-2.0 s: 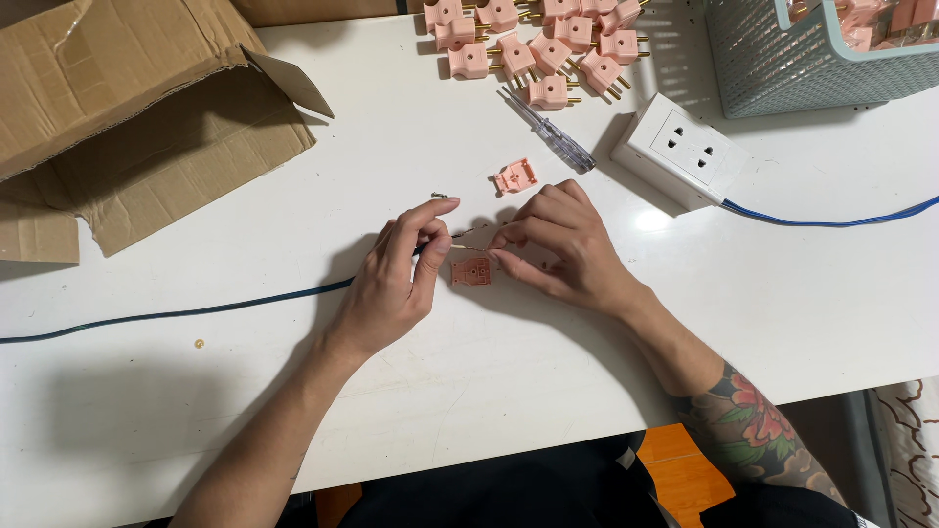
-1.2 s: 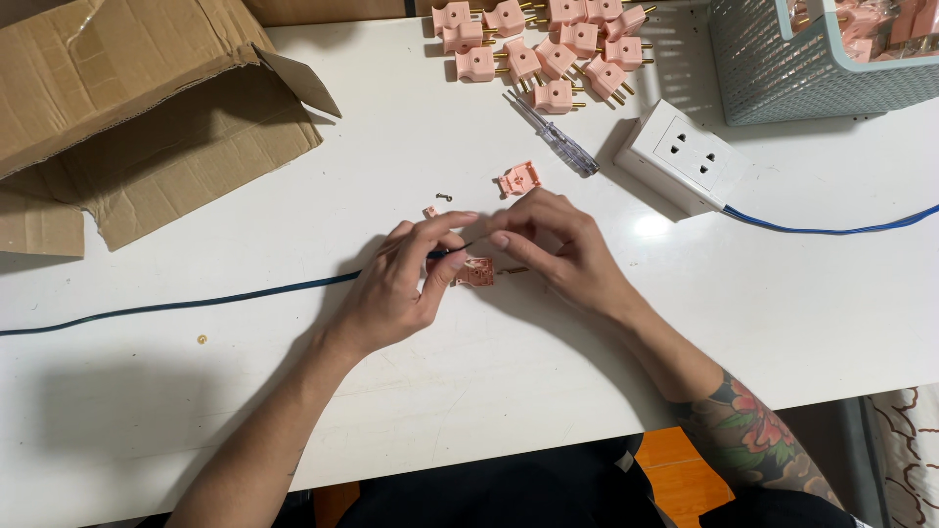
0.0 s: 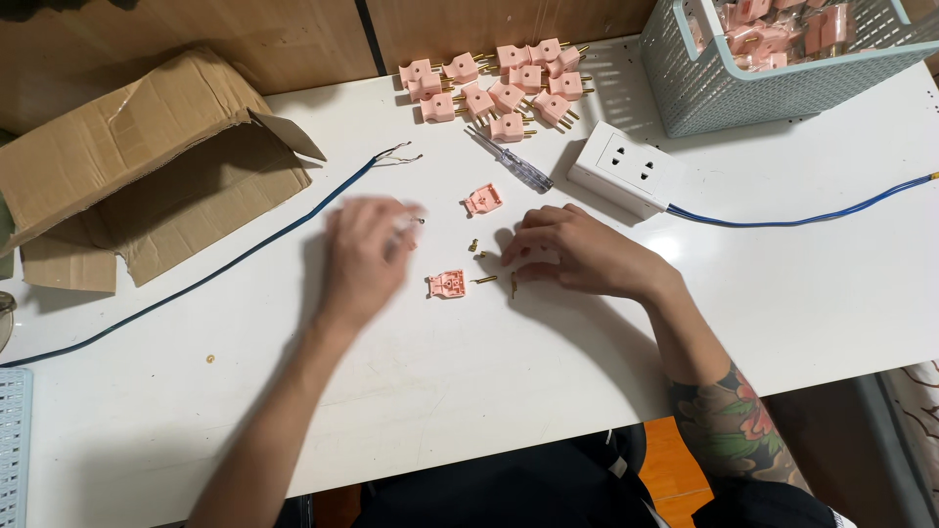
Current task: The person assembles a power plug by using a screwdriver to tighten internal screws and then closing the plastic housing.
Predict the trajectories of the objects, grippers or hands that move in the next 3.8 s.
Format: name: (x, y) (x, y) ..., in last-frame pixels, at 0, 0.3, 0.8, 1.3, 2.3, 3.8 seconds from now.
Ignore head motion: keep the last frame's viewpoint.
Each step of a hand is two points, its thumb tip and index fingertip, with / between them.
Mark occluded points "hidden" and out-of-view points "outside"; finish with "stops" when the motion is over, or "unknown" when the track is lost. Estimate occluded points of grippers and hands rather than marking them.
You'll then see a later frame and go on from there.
brass plug pin: (484, 279) (481, 278) (500, 249) (465, 254) (468, 262) hidden
left hand: (416, 229)/(417, 211) (468, 261)/(470, 249) (481, 254)/(483, 252) (448, 262)/(446, 230) (455, 271)/(461, 259) (447, 296)/(449, 265)
right hand: (512, 281)/(512, 266) (490, 285)/(491, 271) (515, 244)/(519, 240) (475, 252)/(479, 246) (479, 259)/(484, 254) (471, 279)/(468, 280)

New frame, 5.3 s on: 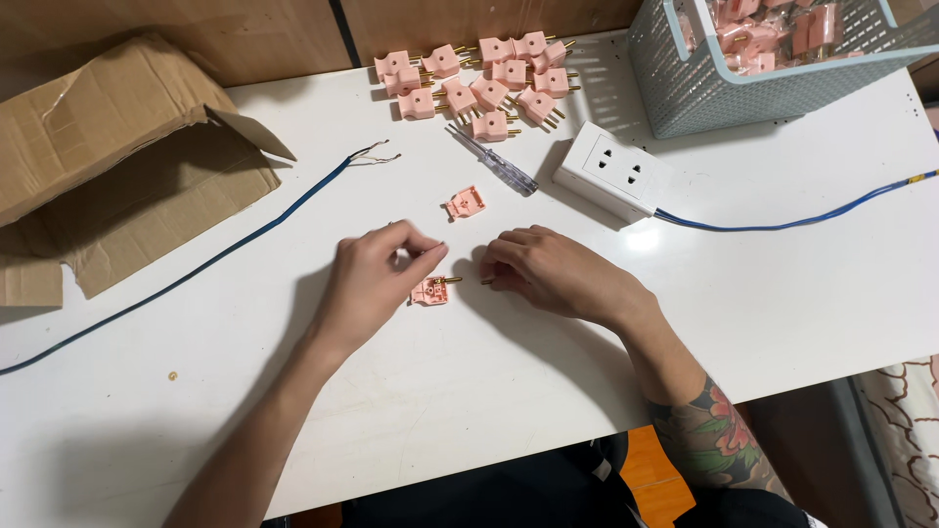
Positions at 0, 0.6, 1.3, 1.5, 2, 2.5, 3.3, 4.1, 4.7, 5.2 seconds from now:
brass plug pin: (487, 280) (460, 274) (425, 269) (424, 264) (423, 272) (433, 278) (442, 274) stops
left hand: (439, 255)/(436, 256) (416, 274)/(426, 258) (419, 282)/(430, 266) (416, 275)/(423, 264) (423, 277)/(425, 268) (432, 283)/(435, 277) (433, 302)/(429, 286) (434, 294)/(427, 296) (435, 299)/(427, 279) (437, 304)/(428, 272)
right hand: (488, 286)/(494, 279) (465, 281)/(457, 276) (444, 277)/(441, 267) (440, 271)/(430, 262) (444, 280)/(428, 272) (460, 284)/(441, 280) (457, 295)/(446, 291) (463, 298)/(458, 296) (462, 298)/(455, 297) (461, 303)/(467, 299)

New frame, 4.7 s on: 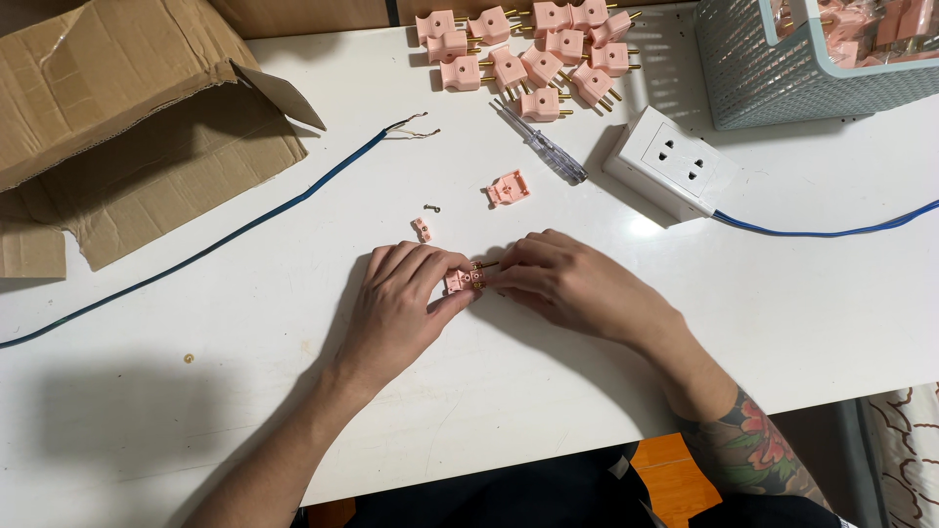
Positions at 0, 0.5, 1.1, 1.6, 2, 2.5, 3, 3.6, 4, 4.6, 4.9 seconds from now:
clear-handled screwdriver: (546, 145) (546, 145) (546, 145) (546, 145) (546, 145) (546, 145) (546, 145) (546, 145) (546, 145) (542, 145) (578, 156)
left hand: (473, 291)/(468, 270) (475, 297)/(470, 263) (486, 299)/(488, 299) (467, 283)/(480, 265) (467, 299)/(460, 251) (462, 294)/(458, 252) (461, 295)/(457, 251) (462, 297)/(456, 252) (462, 296)/(456, 251) (465, 300)/(462, 254) (480, 293)/(465, 269)
right hand: (505, 293)/(498, 292) (501, 298)/(509, 294) (493, 304)/(497, 300) (496, 278)/(490, 274) (485, 279)/(478, 272) (486, 280)/(477, 273) (482, 280)/(475, 273) (479, 283)/(474, 274) (482, 281)/(479, 275) (551, 167)/(566, 164) (574, 165)/(593, 151)

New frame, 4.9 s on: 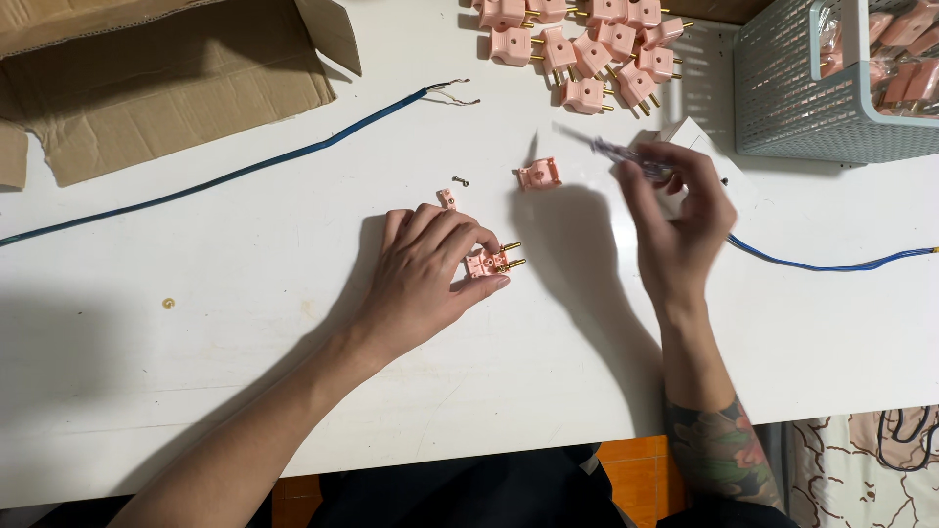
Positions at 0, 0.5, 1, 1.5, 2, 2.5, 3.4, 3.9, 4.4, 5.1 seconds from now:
clear-handled screwdriver: (619, 154) (569, 251) (558, 251) (552, 260) (592, 248) (623, 203) (560, 250) (550, 254) (549, 252) (535, 257)
small pink cord clamp: (446, 198) (446, 198) (446, 198) (446, 198) (471, 222) (496, 247) hidden hidden hidden hidden
left hand: (501, 277)/(491, 250) (503, 272)/(485, 264) (503, 272)/(486, 264) (502, 272)/(490, 262) (483, 249)/(453, 215) (505, 269)/(494, 249) (501, 268)/(500, 245) stops
right hand: (620, 161)/(642, 151) (591, 252)/(570, 227) (574, 258)/(566, 231) (543, 281)/(569, 241) (593, 265)/(634, 234) (635, 204)/(671, 175) (555, 262)/(582, 229) (548, 270)/(569, 236) (577, 269)/(555, 244) (547, 268)/(534, 245)

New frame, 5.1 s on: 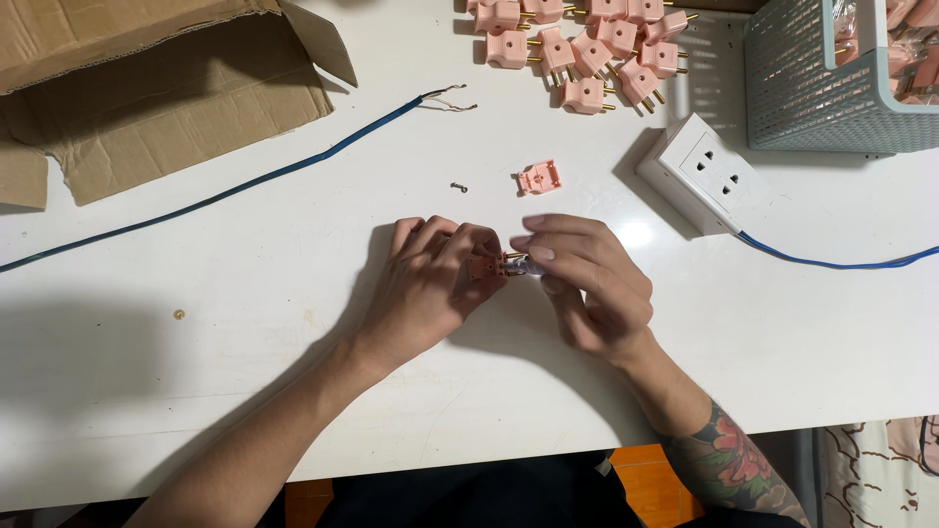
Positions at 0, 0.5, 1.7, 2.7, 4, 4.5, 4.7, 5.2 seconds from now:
pink plug base: (484, 267) (486, 266) (493, 270) (486, 258) (422, 178) (425, 176) (444, 201) (476, 227)
pink plug cover: (537, 177) (537, 177) (507, 186) (483, 248) (426, 170) (428, 169) (448, 196) (478, 222)
clear-handled screwdriver: (525, 265) (530, 262) (582, 163) stops
brass plug pin: (515, 273) (517, 273) (523, 274) (526, 269) (456, 165) (454, 172) (470, 199) hidden
brass plug pin: (515, 255) hidden (518, 256) (520, 255) (451, 158) (444, 153) (464, 179) (480, 189)
left hand: (502, 279)/(496, 250) (503, 281)/(495, 252) (499, 273)/(502, 224) (483, 252)/(483, 211) (424, 191)/(407, 176) (417, 186)/(414, 188) (426, 206)/(435, 214) (460, 232)/(464, 245)
right hand: (538, 276)/(525, 254) (534, 264)/(522, 262) (549, 198)/(535, 190) (495, 275)/(489, 227) (502, 212)/(492, 191) (477, 194)/(482, 188) (504, 188)/(508, 187) (489, 232)/(499, 208)

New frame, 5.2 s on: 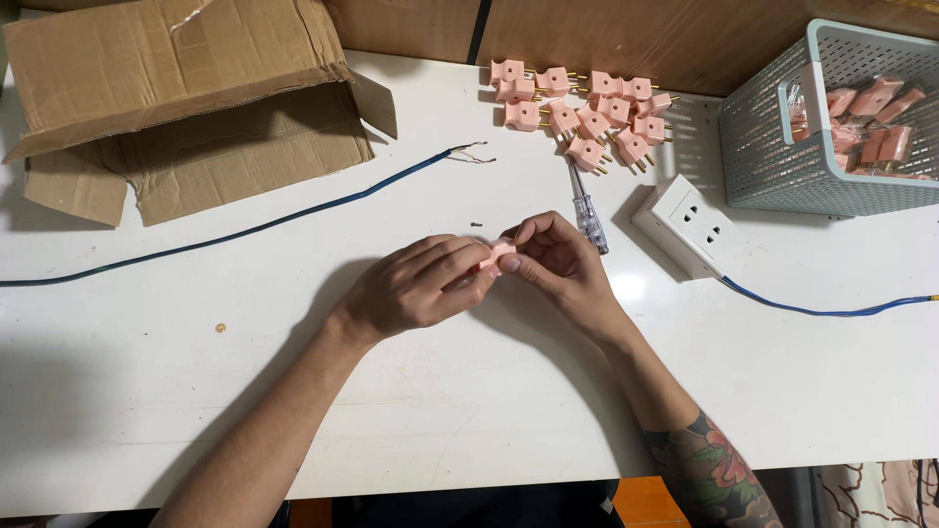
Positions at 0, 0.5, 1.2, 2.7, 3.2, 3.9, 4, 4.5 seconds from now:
pink plug base: (497, 258) (502, 254) (458, 223) (452, 204) (449, 204) (496, 241) stops
pink plug cover: (497, 255) (502, 251) (458, 220) (452, 203) (449, 203) (495, 238) stops
brass plug pin: hidden hidden (482, 198) (478, 199) (475, 198) (519, 227) stops
brass plug pin: (503, 226) (514, 236) (468, 192) (470, 181) (466, 181) (491, 204) (495, 207) (513, 223)
left hand: (487, 260)/(489, 272) (493, 265)/(492, 270) (455, 229)/(452, 233) (443, 210)/(432, 200) (442, 210)/(428, 204) (494, 259)/(485, 254) (494, 261)/(485, 256) (492, 268)/(483, 257)
right hand: (506, 265)/(514, 245) (511, 249)/(514, 232) (479, 235)/(482, 221) (464, 347)/(472, 329) (475, 330)/(483, 318) (505, 256)/(515, 249) stops

